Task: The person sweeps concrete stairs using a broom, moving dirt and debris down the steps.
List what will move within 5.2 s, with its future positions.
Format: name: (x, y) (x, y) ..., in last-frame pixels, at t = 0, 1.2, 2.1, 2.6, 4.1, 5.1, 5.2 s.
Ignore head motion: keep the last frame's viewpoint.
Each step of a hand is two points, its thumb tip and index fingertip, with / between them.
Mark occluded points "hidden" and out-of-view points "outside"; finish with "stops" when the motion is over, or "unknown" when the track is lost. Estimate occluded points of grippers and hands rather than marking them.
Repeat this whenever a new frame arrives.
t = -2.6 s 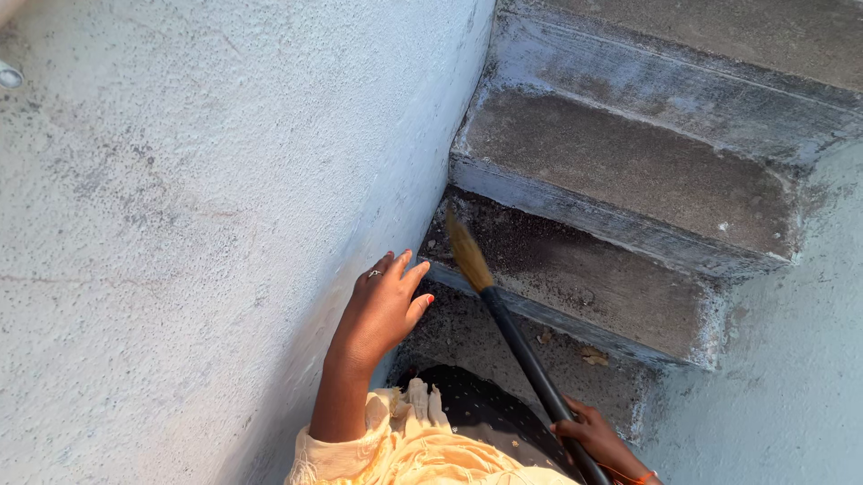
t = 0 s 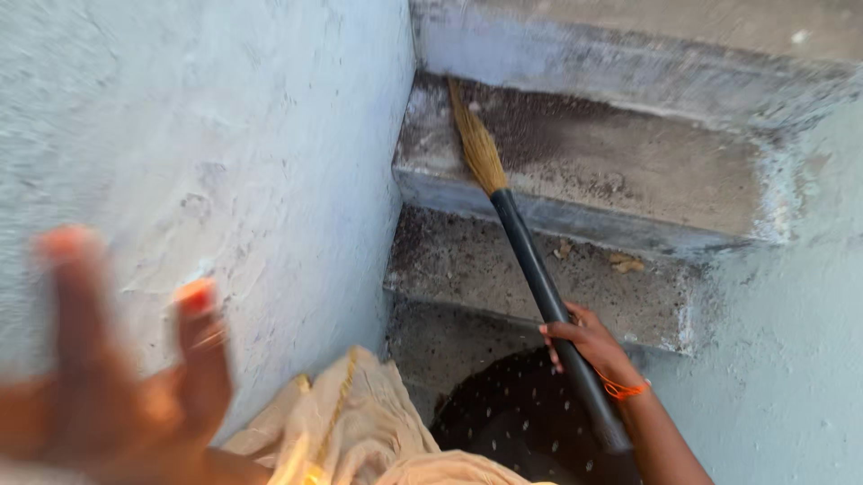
straw hand broom with black handle: (531, 263) (716, 345) (735, 305) (600, 284) (435, 250) (454, 267) (508, 274)
right hand: (546, 328)/(546, 304) (675, 402)/(713, 388) (690, 367)/(731, 351) (599, 374)/(630, 321) (442, 296)/(445, 282) (467, 326)/(471, 298) (516, 330)/(517, 311)

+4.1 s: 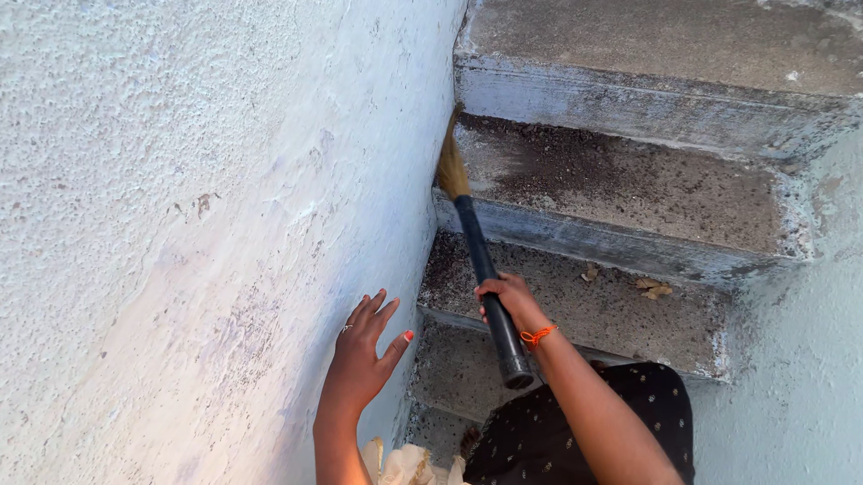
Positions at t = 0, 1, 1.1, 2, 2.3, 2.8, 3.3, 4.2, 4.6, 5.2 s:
straw hand broom with black handle: (477, 247) (494, 263) (547, 272) (549, 280) (730, 309) (527, 303) (808, 358) (717, 325) (689, 327) (698, 311)
left hand: (409, 336)/(396, 301) (420, 333)/(409, 298) (423, 331)/(413, 296) (432, 318)/(421, 285) (444, 320)/(434, 285) (453, 314)/(445, 280) (469, 312)/(464, 278) (470, 310)/(465, 277) (461, 308)/(456, 277) (472, 310)/(467, 279)
right hand: (484, 289)/(486, 278) (508, 318)/(510, 295) (555, 324)/(555, 308) (579, 337)/(581, 298) (699, 355)/(705, 355) (557, 374)/(569, 330) (763, 419)/(818, 408) (720, 423)/(761, 376) (693, 418)/(729, 370) (702, 380)/(735, 329)

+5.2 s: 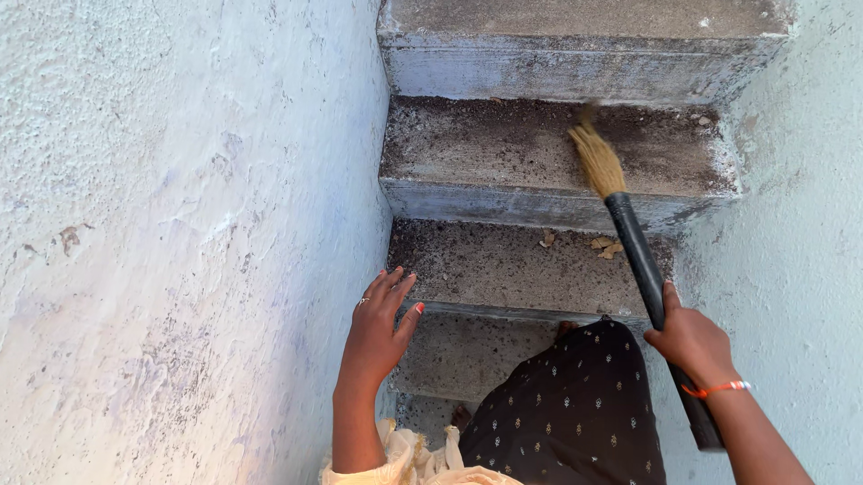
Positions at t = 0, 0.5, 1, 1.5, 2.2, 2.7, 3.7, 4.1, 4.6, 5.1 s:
straw hand broom with black handle: (645, 269) (684, 230) (626, 239) (662, 295) (688, 299) (507, 309) (695, 271) (595, 290) (580, 234) (594, 234)
left hand: (419, 308)/(411, 276) (428, 313)/(421, 283) (423, 317)/(416, 287) (429, 317)/(422, 287) (437, 315)/(431, 285) (415, 291)/(396, 247) (408, 296)/(392, 257) (426, 305)/(413, 266) (426, 314)/(411, 276) (391, 322)/(370, 284)
right hand: (655, 336)/(679, 282) (682, 292)/(710, 250) (617, 298)/(643, 257) (652, 366)/(685, 314) (665, 377)/(708, 334) (551, 388)/(555, 330) (676, 338)/(711, 285) (631, 364)/(638, 300) (565, 294)/(598, 249) (584, 294)/(607, 239)

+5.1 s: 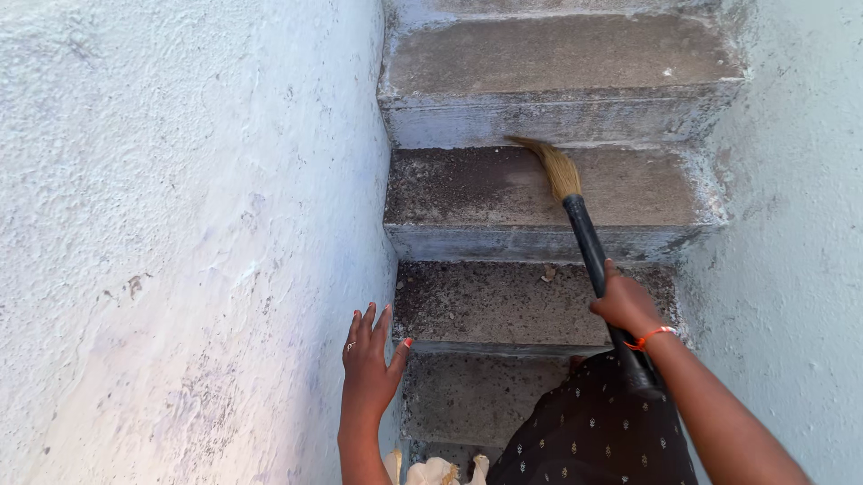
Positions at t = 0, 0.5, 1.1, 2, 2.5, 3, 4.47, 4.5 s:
straw hand broom with black handle: (593, 256) (437, 294) (433, 292) (516, 230) (473, 247) (477, 248) (532, 303) (549, 296)
left hand: (408, 342)/(389, 309) (380, 369)/(359, 335) (370, 387)/(349, 352) (360, 395)/(338, 362) (357, 400)/(335, 368) (374, 393)/(354, 359) (407, 368)/(394, 332) (408, 368)/(394, 332)
right hand: (590, 312)/(607, 260) (451, 353)/(461, 298) (433, 335)/(441, 304) (513, 238)/(502, 243) (461, 266)/(463, 270) (461, 268)/(466, 272) (534, 351)/(537, 337) (549, 345)/(552, 335)

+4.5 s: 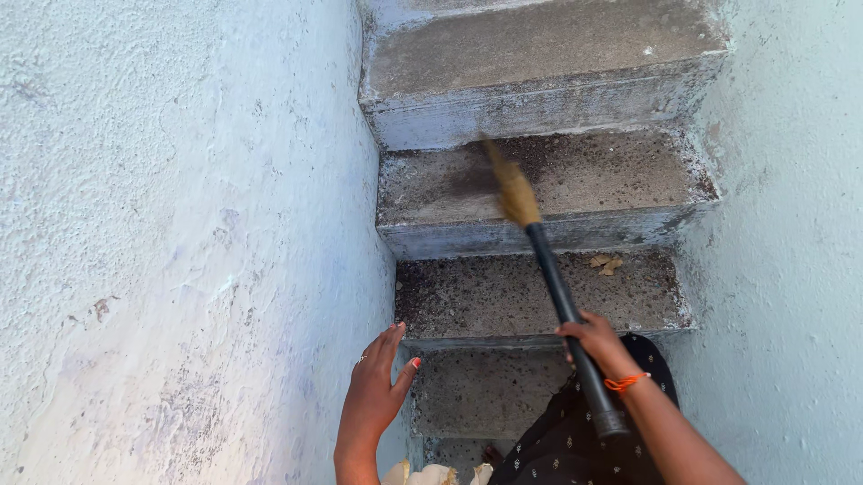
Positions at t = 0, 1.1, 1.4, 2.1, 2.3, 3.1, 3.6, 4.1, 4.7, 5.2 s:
straw hand broom with black handle: (556, 283) (659, 238) (563, 238) (667, 239) (677, 267) (713, 278) (712, 292) (710, 295) (699, 305) (684, 276)
left hand: (416, 361)/(400, 326) (426, 360)/(412, 322) (432, 360)/(418, 323) (445, 355)/(430, 318) (449, 352)/(436, 315) (449, 355)/(435, 319) (473, 346)/(462, 308) (467, 352)/(454, 316) stops
right hand: (558, 332)/(561, 322) (641, 265)/(636, 273) (552, 268)/(555, 271) (664, 258)/(657, 267) (666, 281)/(660, 289) (691, 346)/(727, 315) (705, 378)/(740, 342) (697, 376)/(729, 355) (689, 373)/(716, 350) (674, 335)/(703, 314)

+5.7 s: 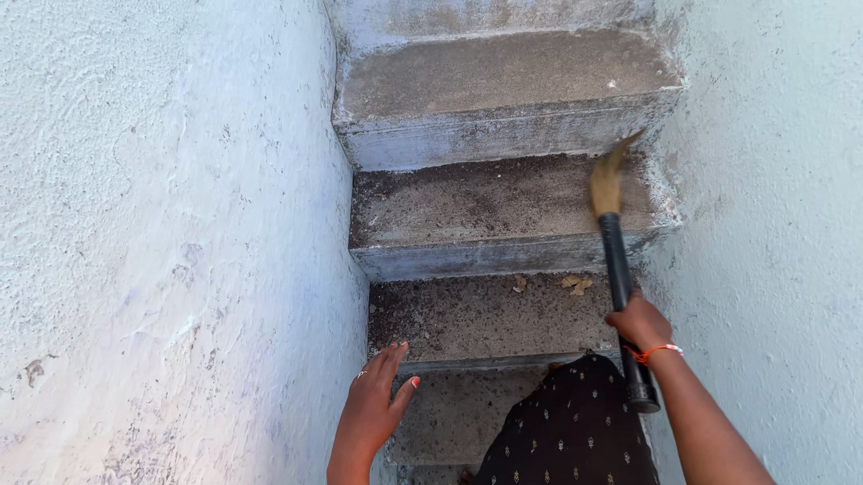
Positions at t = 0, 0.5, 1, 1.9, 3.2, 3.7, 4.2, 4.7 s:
straw hand broom with black handle: (618, 267) (653, 274) (639, 293) (624, 323) (536, 278) (667, 284) (676, 289) (647, 279)
right hand: (610, 324)/(631, 304) (629, 327)/(649, 321) (633, 356)/(655, 325) (625, 386)/(647, 362) (553, 341)/(566, 305) (649, 345)/(670, 328) (665, 343)/(688, 329) (634, 334)/(655, 319)

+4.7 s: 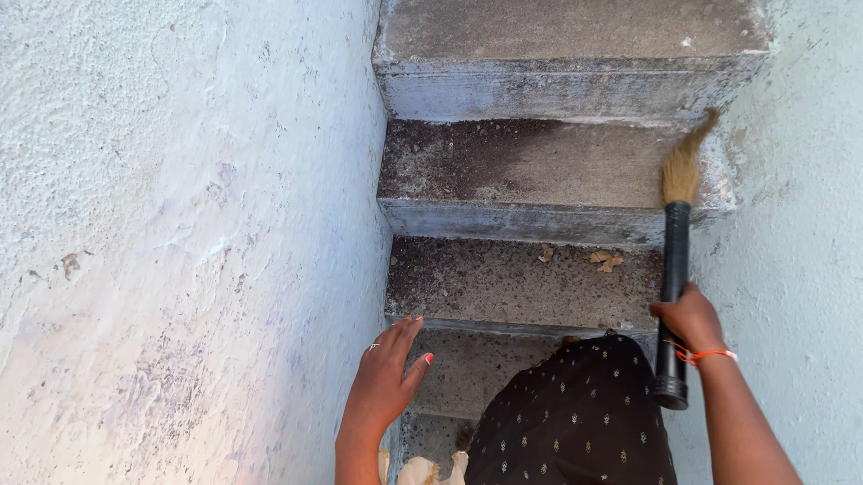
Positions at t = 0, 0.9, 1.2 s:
straw hand broom with black handle: (676, 256) (515, 246) (481, 263)
left hand: (427, 355)/(414, 318) (398, 358)/(383, 322) (386, 353)/(371, 319)
right hand: (655, 312)/(678, 298) (512, 309)/(538, 264) (494, 324)/(501, 272)

